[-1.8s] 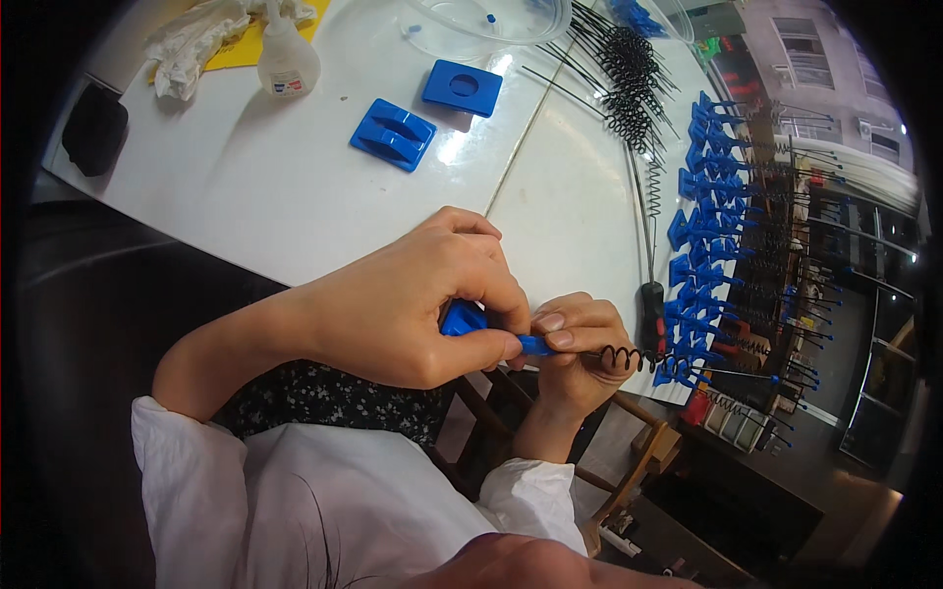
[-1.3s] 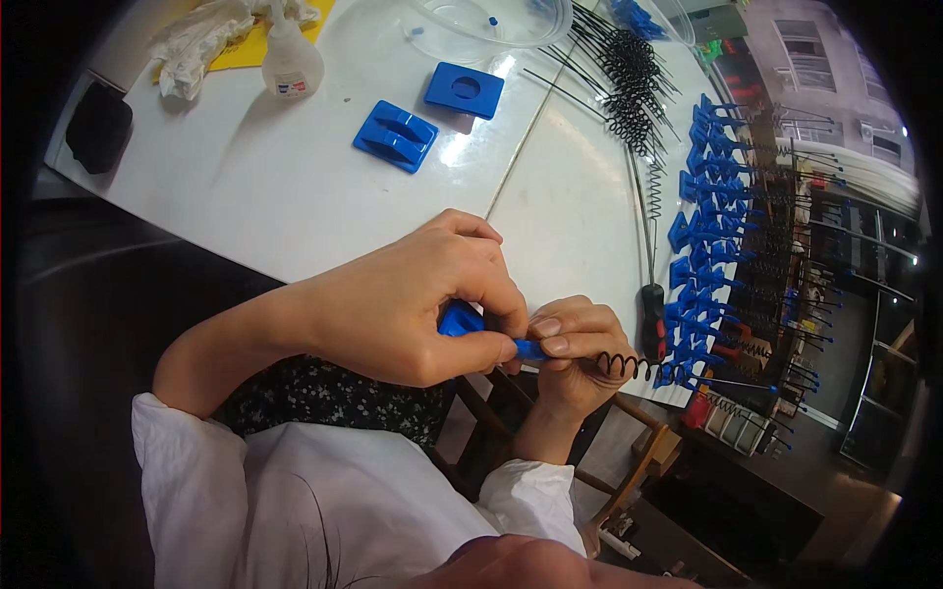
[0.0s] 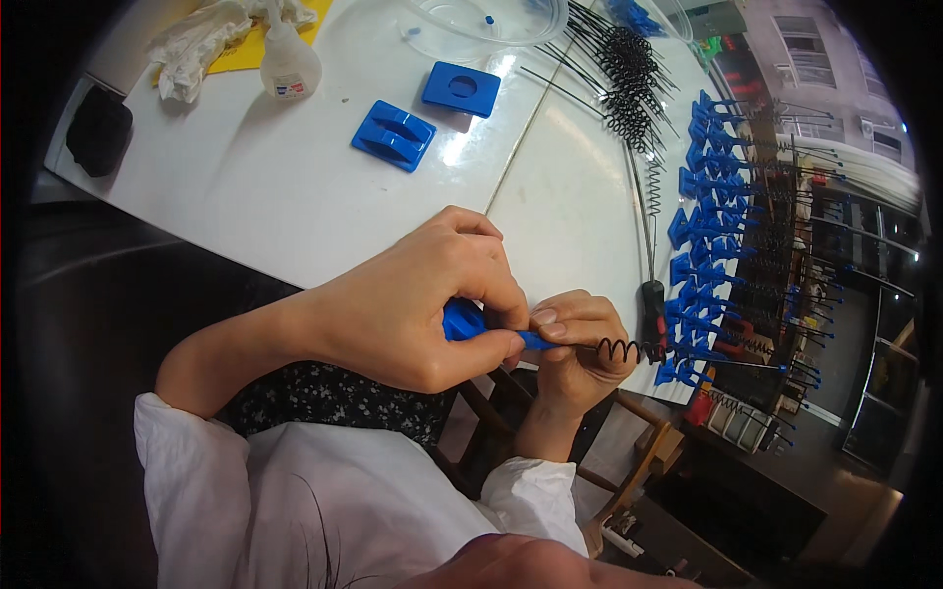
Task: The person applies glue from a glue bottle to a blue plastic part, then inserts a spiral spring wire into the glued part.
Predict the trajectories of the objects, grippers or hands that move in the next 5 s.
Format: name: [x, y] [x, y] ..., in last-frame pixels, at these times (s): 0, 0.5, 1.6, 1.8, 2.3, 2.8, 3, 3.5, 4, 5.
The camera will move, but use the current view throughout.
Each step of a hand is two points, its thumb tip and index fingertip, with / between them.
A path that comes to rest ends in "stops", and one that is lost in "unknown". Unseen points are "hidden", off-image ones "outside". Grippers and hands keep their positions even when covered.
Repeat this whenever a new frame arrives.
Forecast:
blue plastic base with black spiral wire: [536, 340] [536, 340] [535, 344] [531, 341] [538, 330] [535, 333] [539, 335] [532, 329] [548, 319] [524, 322]
left hand: [494, 352]/[494, 357] [497, 352]/[496, 357] [500, 354]/[494, 352] [493, 353]/[495, 347] [504, 338]/[516, 325] [511, 346]/[505, 334] [512, 344]/[505, 335] [512, 340]/[499, 339] [518, 327]/[511, 319] [507, 326]/[497, 335]
right hand: [536, 357]/[542, 328] [528, 357]/[541, 328] [524, 363]/[538, 337] [527, 359]/[542, 334] [531, 349]/[553, 326] [515, 350]/[546, 330] [515, 352]/[544, 330] [518, 348]/[544, 328] [544, 321]/[557, 298] [539, 313]/[525, 289]

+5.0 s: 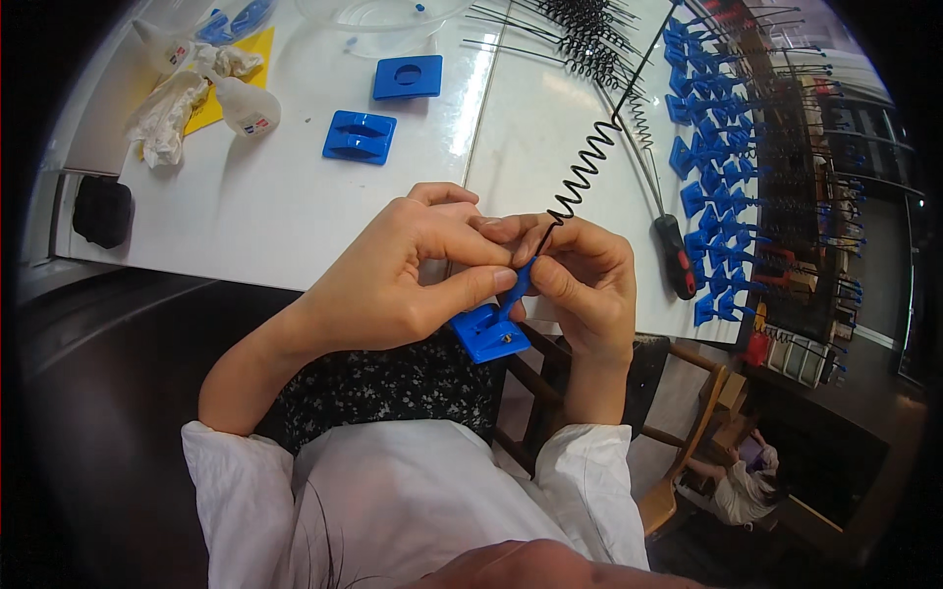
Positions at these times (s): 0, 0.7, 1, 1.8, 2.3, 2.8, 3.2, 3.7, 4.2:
left hand: [505, 287]/[500, 299] [503, 290]/[502, 303] [506, 282]/[506, 292] [493, 285]/[498, 296] [496, 291]/[501, 299] [499, 282]/[515, 272] [501, 289]/[510, 290] [504, 286]/[499, 300] [505, 289]/[496, 301]
right hand: [534, 267]/[515, 247] [529, 268]/[518, 252] [526, 267]/[517, 252] [529, 264]/[521, 255] [530, 272]/[523, 258] [522, 262]/[516, 247] [533, 276]/[531, 260] stops

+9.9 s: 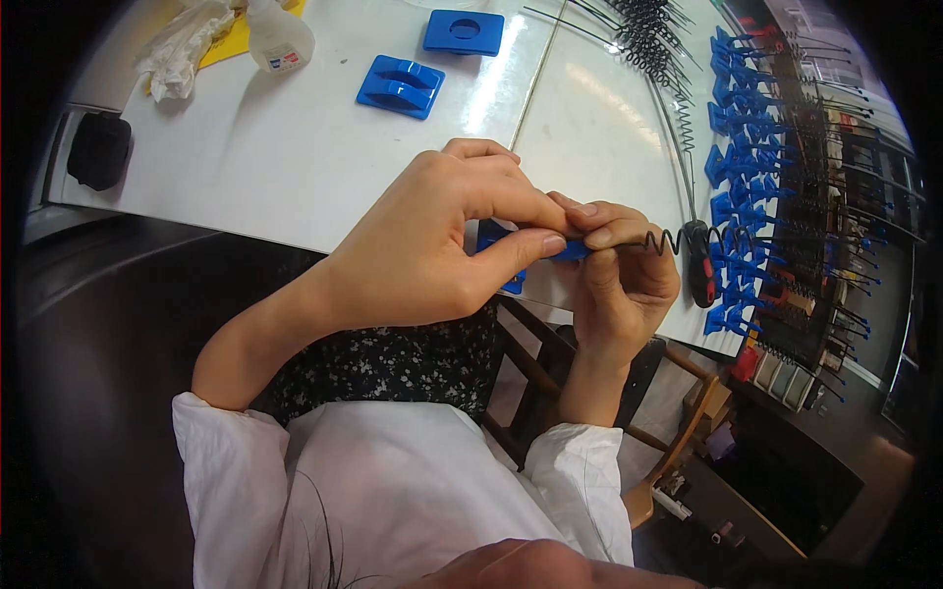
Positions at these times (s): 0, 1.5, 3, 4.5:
right hand: [591, 253]/[587, 236] [572, 244]/[576, 230] [578, 240]/[580, 225] [579, 232]/[579, 221]

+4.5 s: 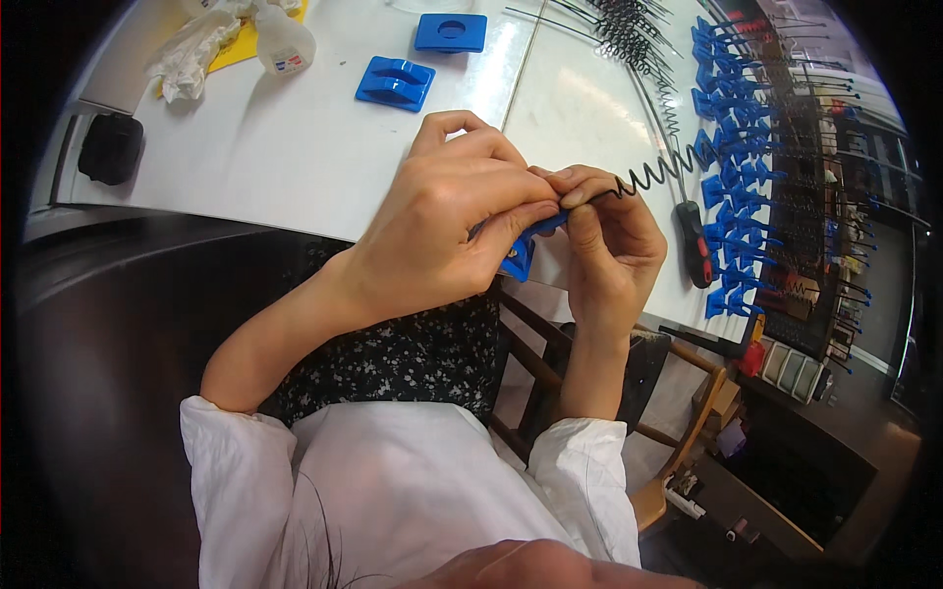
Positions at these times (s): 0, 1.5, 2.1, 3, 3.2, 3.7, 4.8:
blue plastic base with black spiral wire: [551, 222] [543, 210] [545, 216] [561, 216] [615, 217] [616, 234] [603, 212]
left hand: [532, 213]/[537, 204] [532, 197]/[536, 191] [527, 209]/[533, 198] [520, 187]/[524, 181] [507, 147]/[512, 143] [535, 169]/[544, 149] [575, 201]/[568, 195]
right hand: [569, 209]/[567, 199] [565, 197]/[561, 182] [562, 202]/[558, 192] [576, 203]/[569, 185] [635, 208]/[625, 194] [639, 221]/[623, 203] [628, 195]/[611, 182]

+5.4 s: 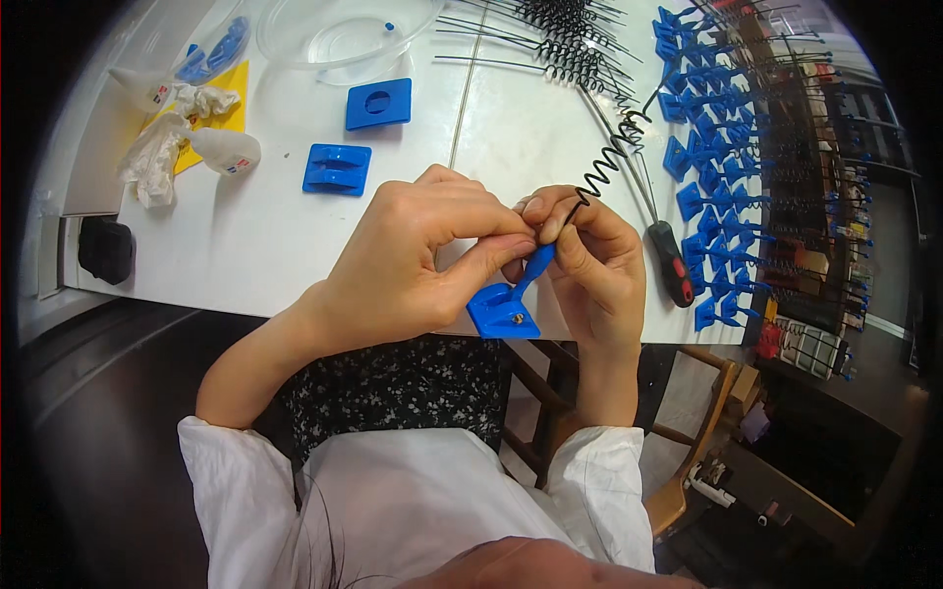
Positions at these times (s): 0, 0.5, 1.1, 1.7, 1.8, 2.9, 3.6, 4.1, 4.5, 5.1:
blue plastic base with black spiral wire: [539, 259] [541, 257] [537, 258] [531, 253] [532, 249] [533, 245] [543, 250] [543, 242] [543, 246] [536, 235]
left hand: [510, 250]/[508, 250] [509, 259]/[514, 249] [506, 253]/[510, 246] [509, 250]/[513, 242] [510, 246]/[515, 239] [512, 244]/[513, 237] [464, 193]/[474, 179] [507, 251]/[505, 227] [516, 257]/[522, 268] [516, 244]/[526, 268]
right hand: [564, 237]/[547, 232] [562, 234]/[543, 229] [562, 231]/[538, 233] [551, 231]/[534, 227] [550, 229]/[538, 224] [547, 224]/[531, 215] [570, 213]/[537, 222] [569, 223]/[549, 223] [569, 224]/[549, 223] [551, 234]/[548, 207]

